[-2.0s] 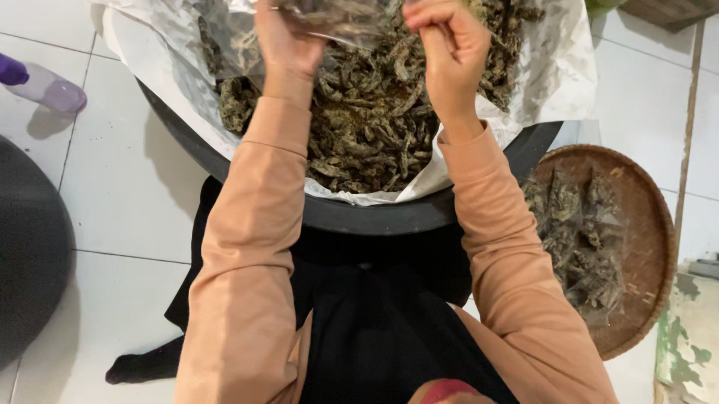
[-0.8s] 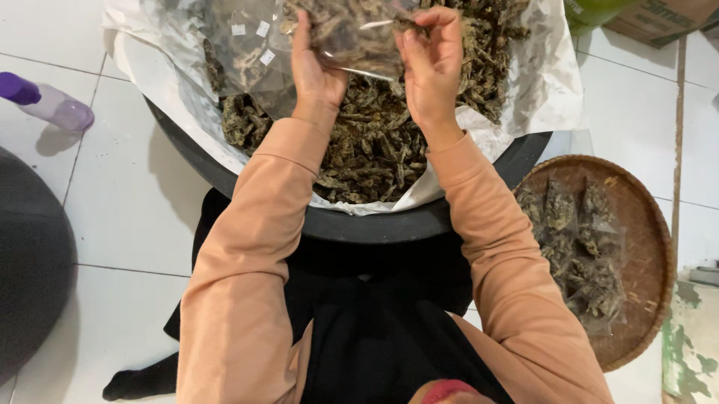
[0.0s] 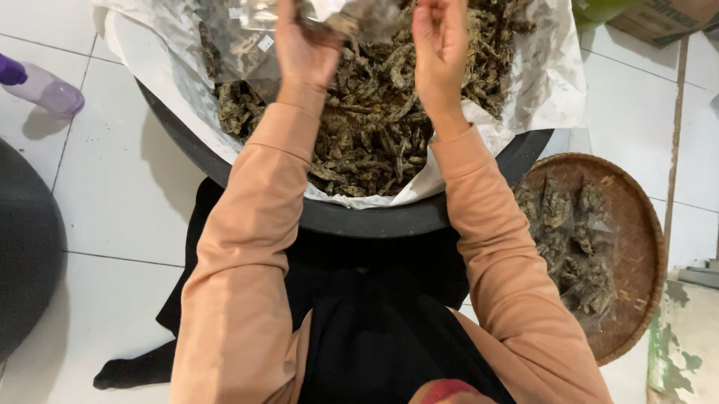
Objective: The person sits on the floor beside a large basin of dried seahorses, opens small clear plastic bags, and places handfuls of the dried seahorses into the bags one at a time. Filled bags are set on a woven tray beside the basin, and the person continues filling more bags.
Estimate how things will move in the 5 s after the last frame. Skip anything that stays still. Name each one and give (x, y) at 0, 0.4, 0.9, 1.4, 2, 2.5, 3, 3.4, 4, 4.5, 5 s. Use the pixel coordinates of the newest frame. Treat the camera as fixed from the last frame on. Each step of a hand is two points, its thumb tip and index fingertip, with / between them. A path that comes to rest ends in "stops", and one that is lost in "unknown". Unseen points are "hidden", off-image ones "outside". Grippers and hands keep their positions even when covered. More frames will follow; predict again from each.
clear plastic bag: (331, 15) (302, 3) outside (320, 1) (305, 1) outside (394, 15) (545, 109) (556, 202) hidden hidden
dried seahorse: hidden hidden (383, 5) outside hidden hidden hidden hidden hidden hidden hidden
left hand: outside outside outside outside outside outside (360, 6)/(395, 1) (555, 95)/(568, 103) (338, 25)/outside (318, 65)/outside outside
right hand: (416, 13)/(414, 3) (322, 127)/(308, 99) (411, 16)/(410, 16) (439, 16)/(444, 8) (341, 86)/(343, 70) (430, 13)/outside (428, 44)/(428, 14) (571, 141)/(598, 115) (552, 200)/(579, 197) (590, 93)/(603, 83) (390, 23)/(388, 12)

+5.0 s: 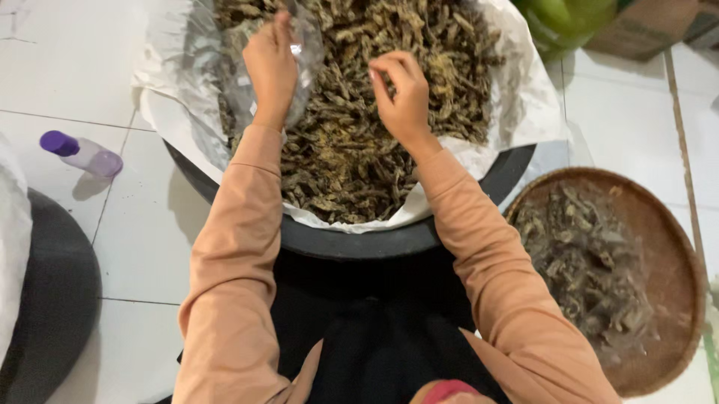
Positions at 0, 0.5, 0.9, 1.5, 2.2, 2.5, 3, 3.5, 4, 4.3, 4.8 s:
clear plastic bag: (275, 67) (346, 27) (411, 58) (327, 68) (298, 47) (305, 47) (350, 57) (344, 54) (317, 40) (330, 42) (340, 47)
handful of dried seahorses: hidden hidden hidden hidden hidden (350, 81) (463, 12) (385, 15) hidden hidden hidden
left hand: (286, 22)/(289, 37) (352, 49)/(353, 26) (434, 129)/(449, 96) (314, 49)/(283, 12) (243, 47)/(258, 36) (253, 48)/(263, 42) (295, 55)/(314, 59) (290, 63)/(315, 54) (267, 59)/(292, 55) (276, 56)/(306, 51) (285, 59)/(315, 56)
right hand: (374, 70)/(371, 61) (375, 71)/(372, 41) (424, 42)/(427, 5) (313, 82)/(296, 35) (330, 117)/(319, 67) (344, 94)/(342, 78) outside (380, 29)/outside (384, 107)/(377, 44) (383, 122)/(355, 74) (436, 49)/(441, 32)

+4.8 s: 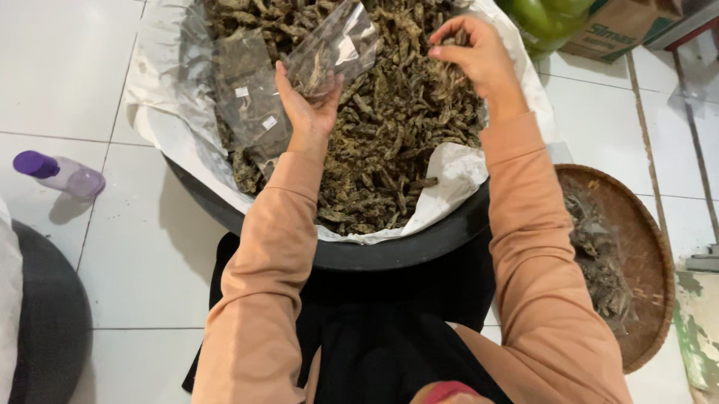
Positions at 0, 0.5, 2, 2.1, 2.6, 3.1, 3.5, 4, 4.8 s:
clear plastic bag: (331, 54) (340, 56) (317, 54) (318, 54) (340, 59) (340, 56) (346, 57) (349, 57) (322, 56)
handful of dried seahorses: hidden hidden hidden (390, 57) (459, 20) (427, 27) outside (418, 10) hidden
left hand: (277, 66)/(305, 63) (285, 68)/(313, 66) (264, 64)/(293, 50) (266, 64)/(294, 51) (286, 70)/(313, 63) (283, 70)/(309, 60) (289, 73)/(316, 59) (286, 82)/(324, 63) (260, 54)/(285, 44)

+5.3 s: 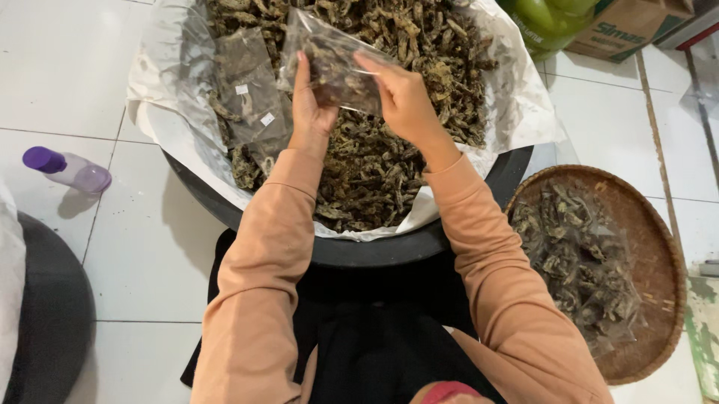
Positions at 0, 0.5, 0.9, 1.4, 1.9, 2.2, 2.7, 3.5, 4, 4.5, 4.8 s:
clear plastic bag: (331, 65) (328, 70) (323, 61) (560, 95) (611, 244) (596, 247) (624, 254) stops
clear plastic bag: hidden hidden hidden hidden (242, 93) (286, 75) (336, 69) (338, 57) (452, 82) (208, 66) (262, 55)
left hand: (298, 53)/(317, 50) (286, 63)/(300, 57) (313, 54)/(322, 54) (289, 144)/(286, 103) (243, 75)/(237, 65) (282, 60)/(281, 63) (334, 63)/(319, 76) (363, 84)/(337, 32) (431, 127)/(416, 58) (154, 57)/(143, 44) (194, 58)/(197, 43)
right hand: (377, 80)/(358, 62) (363, 93)/(360, 70) (348, 103)/(358, 78) (532, 132)/(579, 116) (617, 233)/(648, 250) (624, 221)/(643, 228) (368, 126)/(345, 92) (374, 84)/(367, 43) (432, 48)/(459, 3) (317, 81)/(313, 50) (285, 133)/(282, 60)

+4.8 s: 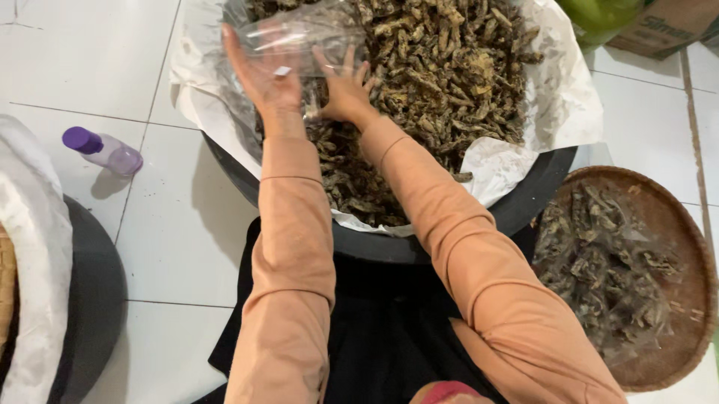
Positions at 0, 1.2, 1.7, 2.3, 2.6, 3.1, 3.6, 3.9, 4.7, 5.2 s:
clear plastic bag: (294, 40) (326, 43) (336, 48) (335, 51) (335, 52) (335, 65) (351, 51) (343, 41) (287, 25) (291, 37)
handful of dried seahorses: hidden (460, 16) (434, 26) (423, 29) (425, 25) (413, 36) (414, 17) (438, 14) hidden hidden
left hand: (228, 42)/(229, 27) (267, 51)/(273, 54) (277, 49)/(296, 57) (273, 50)/(295, 61) (271, 49)/(304, 57) (273, 67)/(311, 70) (294, 57)/(337, 44) (277, 60)/(315, 51) (233, 69)/(265, 40) (233, 68)/(262, 38)
right hand: (313, 121)/(313, 46) (440, 38)/outside (430, 48)/outside (421, 47)/outside (424, 43)/outside (399, 56)/(413, 17) (412, 21)/outside (434, 21)/outside (369, 119)/(357, 70) (344, 182)/(312, 135)

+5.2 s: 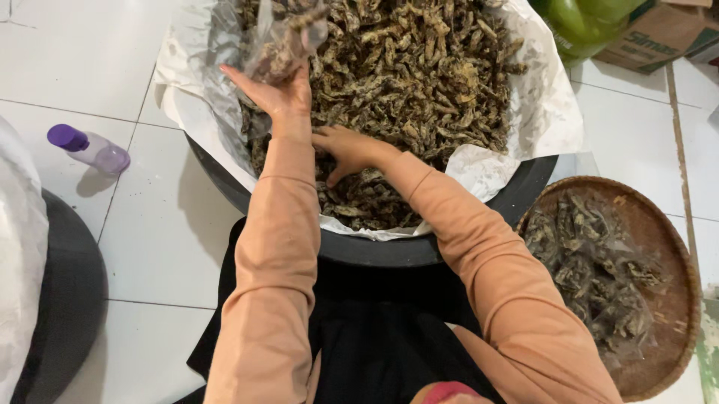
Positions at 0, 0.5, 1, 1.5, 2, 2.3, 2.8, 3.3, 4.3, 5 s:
clear plastic bag: (283, 43) (306, 42) (304, 44) (336, 59) (337, 64) (324, 62) (330, 67) (322, 66) (323, 62) (328, 61)
handful of dried seahorses: hidden hidden (419, 39) (405, 43) (385, 49) (361, 56) hidden hidden hidden hidden
left hand: (224, 71)/(254, 43) (240, 65)/(275, 38) (238, 68)/(257, 49) (262, 69)/(291, 49) (274, 54)/(306, 51) (275, 68)/(289, 50) (278, 61)/(291, 50) (276, 71)/(290, 55) (280, 52)/(293, 44) (299, 51)/(329, 43)
right hand: (333, 187)/(301, 139) (312, 159)/(301, 145) (397, 60)/(411, 22) (389, 67)/(395, 43) (385, 73)/(376, 49) (363, 66)/(368, 53) (365, 63)/(352, 44) (364, 66)/(367, 51) (379, 56)/(382, 52) (354, 95)/(359, 51)

